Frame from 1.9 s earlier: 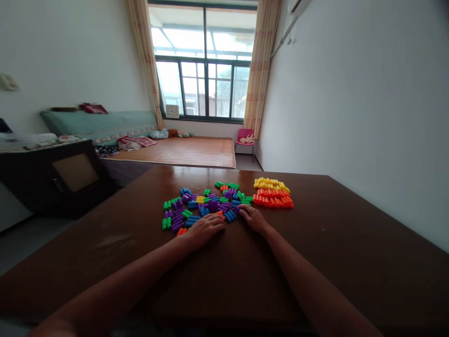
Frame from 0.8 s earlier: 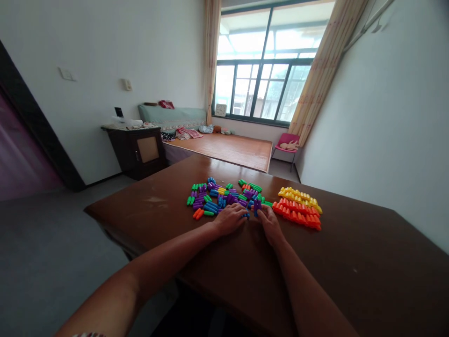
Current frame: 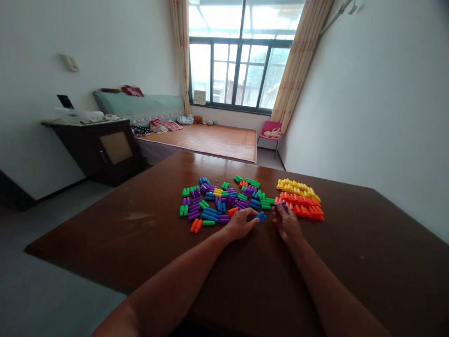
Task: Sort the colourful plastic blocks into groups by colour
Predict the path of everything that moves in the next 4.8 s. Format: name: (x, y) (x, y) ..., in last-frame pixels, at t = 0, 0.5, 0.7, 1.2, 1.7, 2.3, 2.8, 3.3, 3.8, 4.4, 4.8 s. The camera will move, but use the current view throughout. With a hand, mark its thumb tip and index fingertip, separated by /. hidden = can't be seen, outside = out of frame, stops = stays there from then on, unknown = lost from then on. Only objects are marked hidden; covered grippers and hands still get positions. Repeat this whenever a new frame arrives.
purple block: (284, 208) (288, 221) stops
blue block: (260, 217) (255, 217) (250, 216) (251, 223) stops
purple block: hidden hidden hidden hidden (235, 200) (297, 223) (292, 222) (294, 224) stops
purple block: hidden hidden hidden hidden hidden hidden hidden hidden (257, 222) (287, 218) (287, 217)
left hand: (259, 220)/(259, 218) (255, 221)/(257, 212) (252, 218)/(253, 211) (232, 197)/(235, 192) (242, 202)/(239, 199) (254, 214)/(253, 210) (237, 199)/(240, 197) (243, 212)/(246, 207) (256, 216)/(254, 213) (244, 202)/(246, 199) (236, 205)/(240, 199)
right hand: (277, 204)/(275, 206) (286, 219)/(290, 219) (284, 222)/(287, 218) (285, 212)/(287, 210) (264, 219)/(261, 213) (297, 215)/(296, 218) (290, 224)/(292, 217) (270, 219)/(268, 216) (257, 228)/(255, 218) (282, 220)/(287, 216) (277, 215)/(282, 208)

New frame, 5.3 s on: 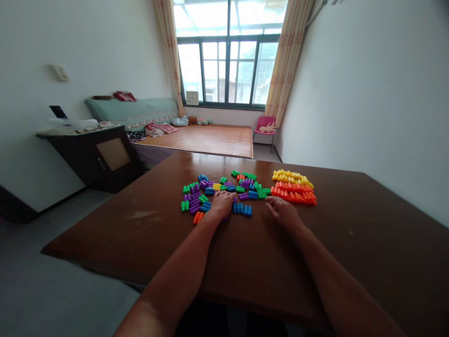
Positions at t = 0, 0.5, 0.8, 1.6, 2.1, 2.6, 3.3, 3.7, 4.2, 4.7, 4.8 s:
purple block: hidden (249, 204) (252, 205) (290, 203) hidden hidden hidden hidden hidden hidden hidden
purple block: hidden (260, 222) (260, 222) (260, 222) (277, 208) (290, 206) hidden hidden hidden hidden hidden
purple block: hidden hidden hidden hidden hidden hidden hidden (239, 196) (279, 194) (298, 209) (297, 209)
left hand: (232, 201)/(238, 196) (251, 203)/(248, 199) (253, 205)/(250, 202) (247, 203)/(250, 202) (246, 214)/(251, 208) (247, 215)/(252, 208) (223, 199)/(220, 192) (238, 201)/(243, 191) (244, 201)/(249, 195) (228, 195)/(234, 192) (228, 196)/(233, 193)
right hand: (269, 205)/(266, 201) (254, 212)/(252, 199) (256, 212)/(252, 200) (284, 207)/(284, 203) (272, 214)/(270, 206) (284, 209)/(287, 204) (265, 205)/(265, 206) (263, 206)/(260, 202) (279, 194)/(279, 191) (295, 203)/(302, 206) (294, 204)/(301, 208)

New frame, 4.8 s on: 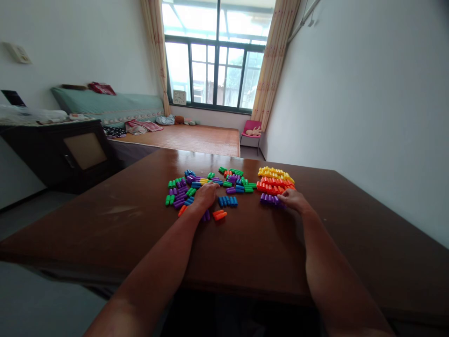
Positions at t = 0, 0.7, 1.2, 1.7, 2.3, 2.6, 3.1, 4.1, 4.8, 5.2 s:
purple block: hidden hidden hidden (197, 185) (211, 193) (254, 188) (288, 204) (283, 206) stops
purple block: (206, 215) (206, 215) (206, 215) (206, 215) (206, 215) (206, 215) (206, 215) (225, 204) (291, 207) (287, 207)
left hand: (215, 190)/(220, 187) (180, 198)/(180, 194) (202, 202)/(199, 193) (202, 189)/(205, 184) (221, 202)/(224, 183) (219, 194)/(220, 180) (211, 190)/(215, 187) (225, 208)/(230, 197) (225, 209)/(228, 206) (220, 222)/(226, 216)
right hand: (277, 197)/(283, 200) (254, 196)/(256, 196) (253, 197)/(255, 198) (251, 199)/(252, 198) (221, 207)/(213, 198) (254, 194)/(259, 189) (289, 199)/(294, 207) (230, 211)/(225, 201) (289, 201)/(296, 206) (287, 196)/(293, 198)

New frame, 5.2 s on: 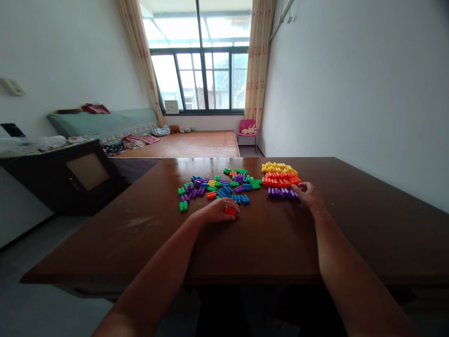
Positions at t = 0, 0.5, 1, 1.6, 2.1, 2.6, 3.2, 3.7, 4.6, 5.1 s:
purple block: hidden hidden (220, 187) (263, 197) (273, 202) stops
purple block: hidden hidden hidden hidden hidden hidden (205, 181) (244, 202) (280, 204) (277, 202)
left hand: (236, 219)/(240, 213) (198, 193)/(201, 189) (223, 193)/(224, 184) (235, 200)/(238, 192) (209, 185)/(213, 180) (200, 189)/(205, 180) (211, 186)/(211, 178) (248, 210)/(252, 196) (204, 182)/(207, 176) (189, 195)/(185, 195)
right hand: (294, 186)/(300, 188) (293, 186)/(294, 183) (270, 190)/(267, 187) (265, 200)/(268, 201) (273, 201)/(278, 202) (270, 196)/(272, 198) (263, 196)/(265, 197) (247, 204)/(246, 201) (280, 202)/(286, 202) (280, 192)/(283, 195)

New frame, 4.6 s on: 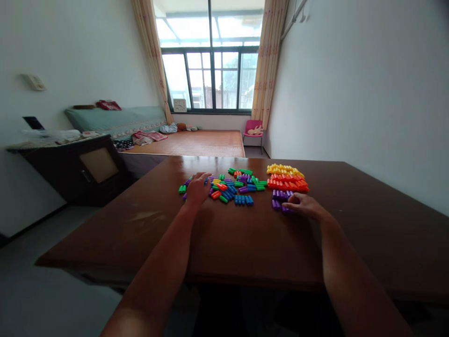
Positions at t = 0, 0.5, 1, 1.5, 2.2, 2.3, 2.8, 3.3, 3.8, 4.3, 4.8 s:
purple block: hidden hidden (231, 194) (252, 206) (294, 207) (291, 207) stops
purple block: hidden hidden hidden hidden hidden hidden hidden (244, 203) (269, 199) (298, 207) (298, 207)
left hand: (209, 180)/(212, 175) (194, 193)/(190, 192) (236, 199)/(236, 187) (251, 213)/(252, 201) (225, 186)/(227, 184) (217, 182)/(220, 179) (211, 190)/(209, 187) (242, 203)/(242, 200) (245, 205)/(247, 200) (228, 191)/(233, 189) (225, 198)/(230, 192)
right hand: (285, 205)/(291, 205) (286, 195)/(289, 198) (267, 197)/(266, 198) (259, 206)/(257, 203) (292, 203)/(297, 206) (292, 204)/(296, 206) (285, 197)/(288, 201) (260, 205)/(259, 200) (274, 201)/(275, 200) (298, 204)/(304, 208) (297, 190)/(301, 197)

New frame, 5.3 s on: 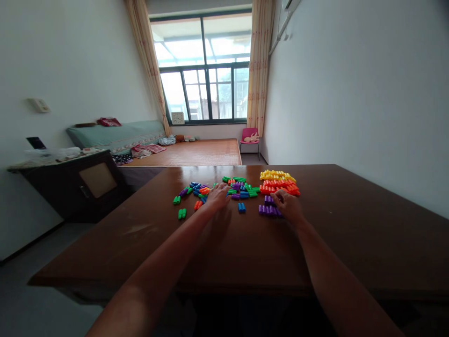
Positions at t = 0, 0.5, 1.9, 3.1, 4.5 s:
purple block: hidden (238, 188) (296, 212) hidden hidden
purple block: hidden hidden (236, 199) (263, 205) hidden
left hand: (230, 196)/(232, 189) (236, 192)/(237, 186) (231, 196)/(236, 193) (251, 210)/(255, 202) (220, 194)/(221, 193)
right hand: (272, 195)/(275, 200) (269, 196)/(272, 201) (297, 211)/(303, 211) (268, 207)/(270, 206) (273, 199)/(276, 203)

